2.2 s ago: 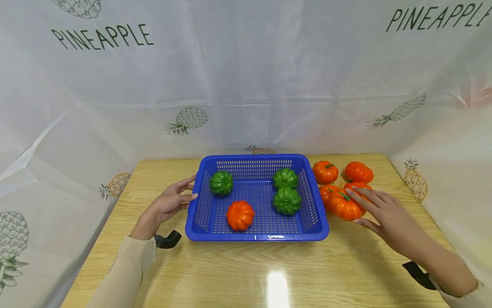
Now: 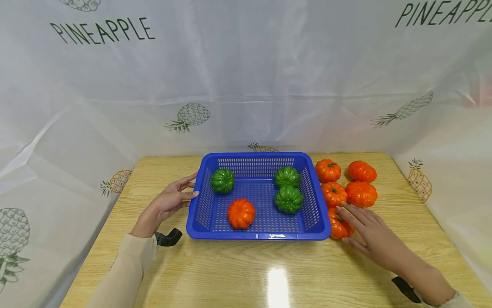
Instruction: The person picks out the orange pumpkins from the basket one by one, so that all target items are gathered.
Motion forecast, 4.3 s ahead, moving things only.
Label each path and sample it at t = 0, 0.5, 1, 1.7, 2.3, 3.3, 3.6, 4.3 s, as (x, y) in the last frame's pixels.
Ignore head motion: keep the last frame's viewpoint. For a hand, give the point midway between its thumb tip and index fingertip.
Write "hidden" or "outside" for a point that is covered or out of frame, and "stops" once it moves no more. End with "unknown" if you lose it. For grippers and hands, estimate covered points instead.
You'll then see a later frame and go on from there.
orange toy pumpkin: (241, 214) (241, 214) (241, 214) (241, 214) (241, 214) (243, 212) (255, 200) (313, 190)
right hand: (343, 226) (336, 202) (282, 203) (250, 212) (239, 217) (241, 217) (256, 205) (317, 195)

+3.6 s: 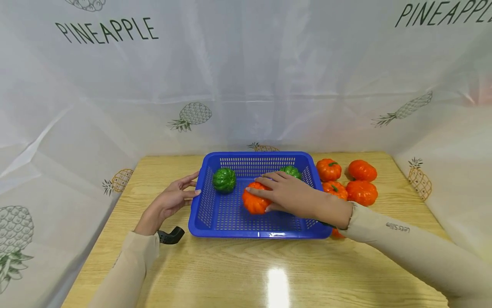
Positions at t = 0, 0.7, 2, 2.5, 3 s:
orange toy pumpkin: (257, 198) (314, 189) (375, 210) (373, 219) (369, 218)
right hand: (258, 203) (319, 193) (382, 216) (377, 224) (373, 223)

